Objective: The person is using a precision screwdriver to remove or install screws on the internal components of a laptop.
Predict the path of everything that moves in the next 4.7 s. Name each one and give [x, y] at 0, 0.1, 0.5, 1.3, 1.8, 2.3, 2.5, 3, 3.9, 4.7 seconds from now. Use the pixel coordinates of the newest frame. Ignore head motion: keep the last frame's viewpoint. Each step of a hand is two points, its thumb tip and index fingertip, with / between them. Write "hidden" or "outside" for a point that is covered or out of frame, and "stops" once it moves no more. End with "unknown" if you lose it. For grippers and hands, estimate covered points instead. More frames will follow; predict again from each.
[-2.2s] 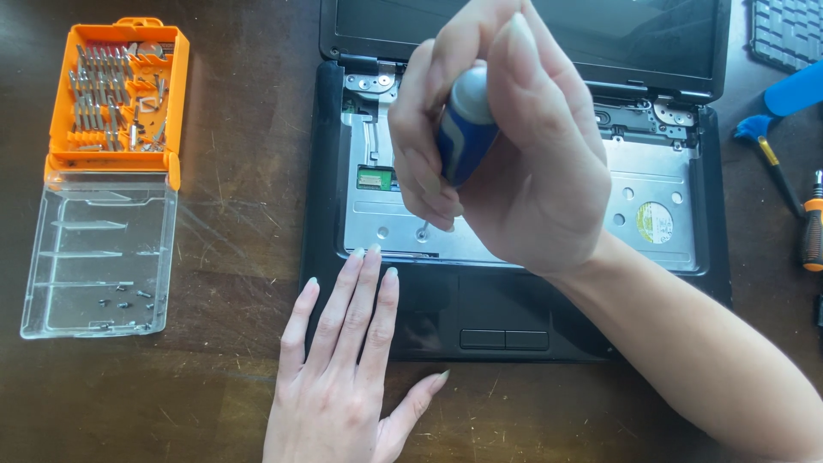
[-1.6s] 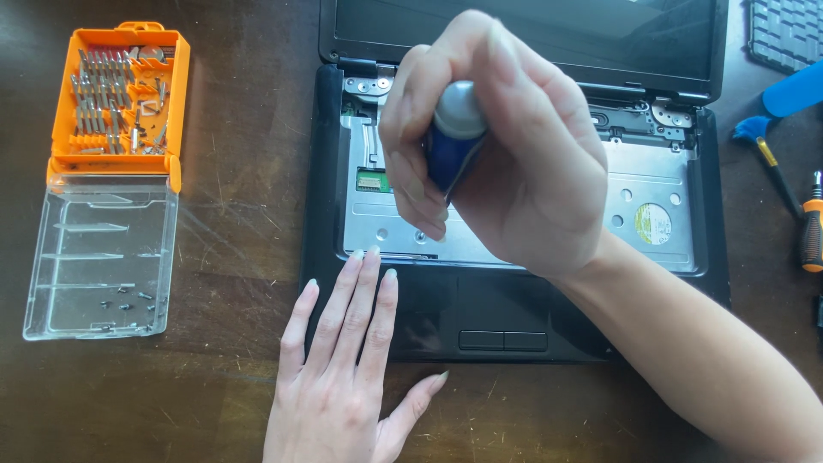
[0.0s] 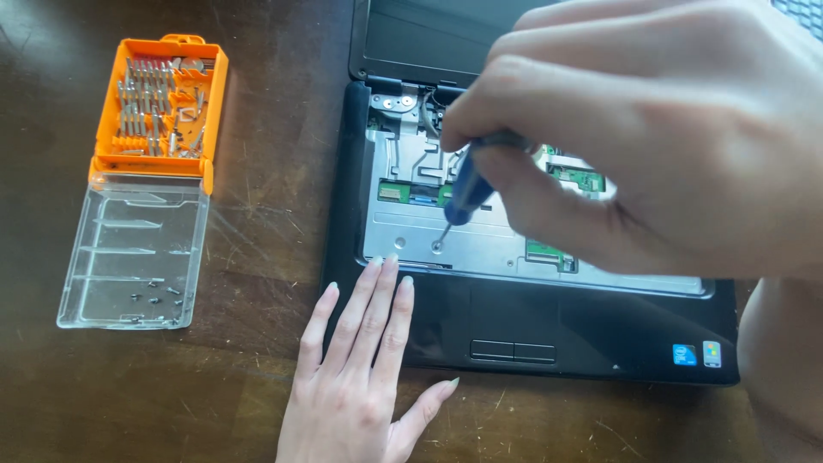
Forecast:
blue and grey precision screwdriver: hidden hidden [501, 179] [508, 196] [493, 190] [499, 180] [486, 185] [482, 178] [501, 151] [502, 166]
small metal screw: hidden hidden [430, 245] [434, 244] [435, 245] [437, 245] [437, 244] [436, 250] [446, 246] [452, 246]

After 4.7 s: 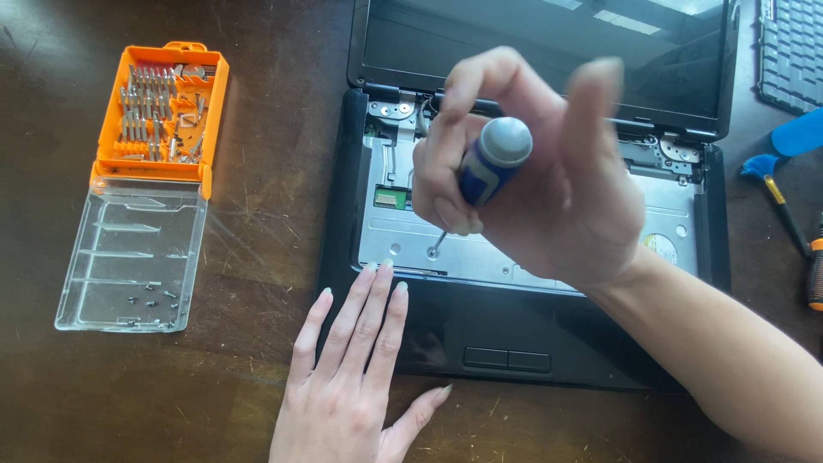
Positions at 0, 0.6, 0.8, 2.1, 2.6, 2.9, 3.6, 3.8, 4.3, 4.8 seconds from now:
blue and grey precision screwdriver: [481, 174] [481, 177] [496, 180] [505, 172] [512, 171] [514, 168] [500, 178] [499, 169] [502, 170] [506, 168]
small metal screw: [432, 252] [436, 252] [438, 253] [442, 253] [447, 254] [446, 255] [451, 258] stops
right hand: [544, 95]/[463, 153] [537, 109]/[463, 163] [595, 98]/[477, 152] [575, 77]/[478, 161] [626, 83]/[497, 140] [596, 60]/[488, 154] [535, 126]/[488, 147] [566, 78]/[462, 159] [597, 76]/[466, 144] [566, 105]/[488, 130]

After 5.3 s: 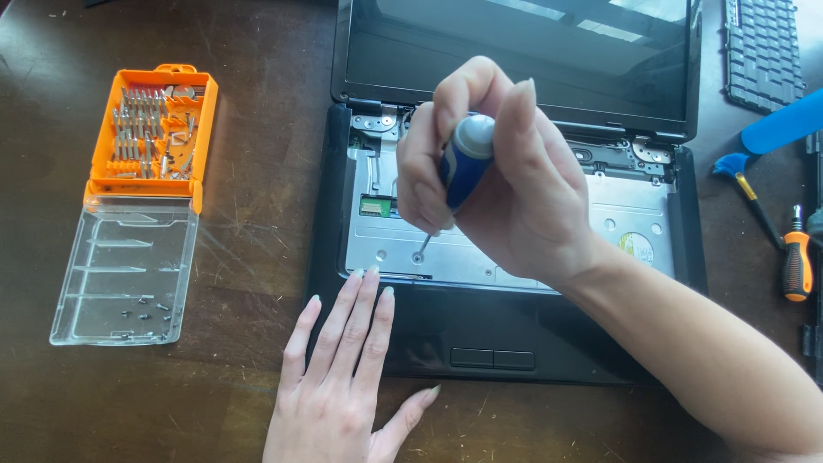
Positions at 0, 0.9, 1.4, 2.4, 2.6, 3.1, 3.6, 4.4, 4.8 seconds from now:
blue and grey precision screwdriver: [459, 175] [491, 191] [505, 205] [481, 178] [486, 181] [493, 181] [496, 177] [585, 156] [583, 136]
small metal screw: [418, 257] [466, 280] [482, 290] [438, 267] [439, 266] [446, 260] [446, 257] [444, 249] [428, 226]
left hand: [441, 389]/[391, 290] [407, 303]/[388, 244] [329, 199]/[388, 186] [347, 134]/[390, 178] [351, 136]/[393, 178] [350, 133]/[392, 177] [353, 133]/[392, 179] [400, 159]/[408, 152] [433, 240]/[427, 232]
right hand: [517, 104]/[447, 148] [544, 100]/[454, 178] [574, 132]/[472, 181] [534, 101]/[458, 160] [566, 116]/[460, 148] [560, 125]/[475, 160] [545, 98]/[481, 166] [646, 52]/[568, 177] [710, 15]/[622, 126]

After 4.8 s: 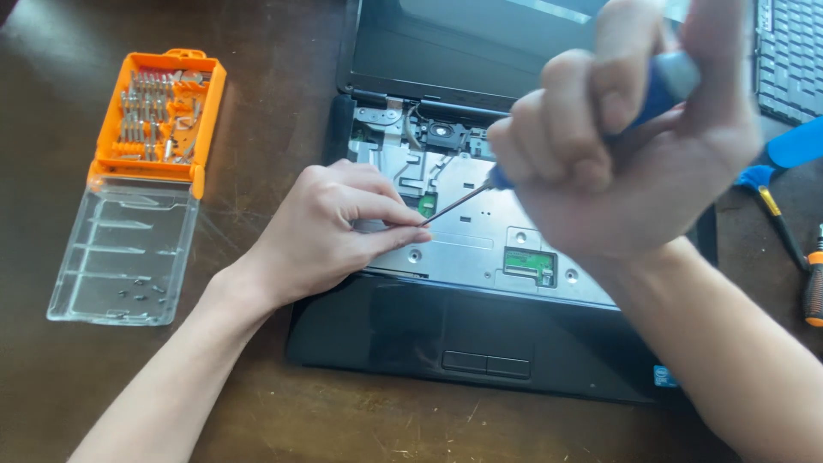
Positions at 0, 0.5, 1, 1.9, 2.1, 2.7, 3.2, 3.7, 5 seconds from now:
blue and grey precision screwdriver: [579, 135] [693, 63] [795, 22] [773, 138] [768, 135] [752, 132] [741, 89] [758, 106] [808, 172]
small metal screw: [423, 225] [139, 270] hidden hidden hidden hidden hidden hidden hidden
left hand: [428, 240]/[421, 231] [133, 277]/[121, 275] [171, 215]/[138, 174] [583, 319]/[577, 200] [579, 319]/[575, 201] [579, 319]/[574, 204] [577, 318]/[570, 211] [513, 269]/[490, 192] [514, 275]/[505, 208]
right hand: [722, 3]/[621, 125] [729, 96]/[728, 52] outside [803, 125]/[815, 95] [804, 119]/[812, 91] [764, 115]/[792, 82] outside/[725, 47] outside/[732, 88] outside

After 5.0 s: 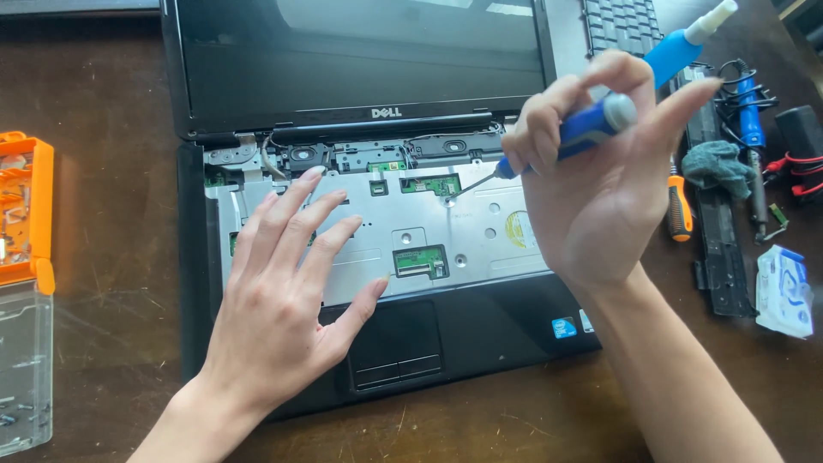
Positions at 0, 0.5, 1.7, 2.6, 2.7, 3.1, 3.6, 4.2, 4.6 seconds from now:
blue and grey precision screwdriver: [563, 139] [538, 122] [478, 93] [490, 104] [488, 103] [491, 105] [494, 113] [504, 102] [500, 92]
left hand: [387, 283]/[360, 223] [386, 285]/[358, 227] [618, 400]/[630, 360] [627, 406]/[634, 358] [626, 405]/[633, 358] [627, 408]/[633, 359] [627, 407]/[633, 358] [625, 404]/[630, 359] [621, 402]/[631, 358]
right hand: [687, 98]/[577, 92] [617, 72]/[561, 74] [486, 50]/[489, 52] [449, 61]/[501, 83] [454, 52]/[486, 88] [452, 50]/[518, 95] [468, 68]/[501, 85] [484, 90]/[502, 98] [470, 105]/[499, 76]

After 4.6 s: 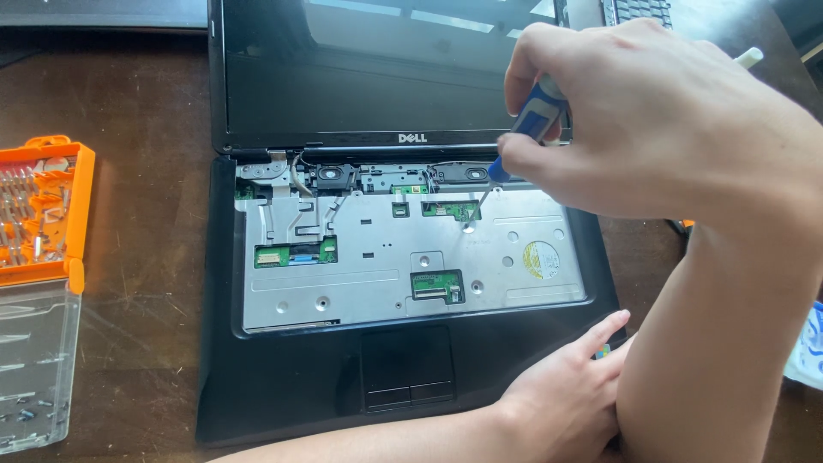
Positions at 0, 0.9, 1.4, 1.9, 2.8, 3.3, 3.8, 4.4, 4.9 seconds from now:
blue and grey precision screwdriver: [529, 131] [532, 138] [531, 142] [530, 149] [529, 141] [526, 138] [522, 134] [523, 136] [529, 141]
right hand: [499, 142]/[528, 115] [527, 130]/[539, 129] [487, 126]/[543, 136] [504, 115]/[545, 136] [514, 124]/[530, 123] [515, 127]/[521, 110] [510, 128]/[514, 112] [488, 123]/[523, 129] [505, 96]/[541, 112]

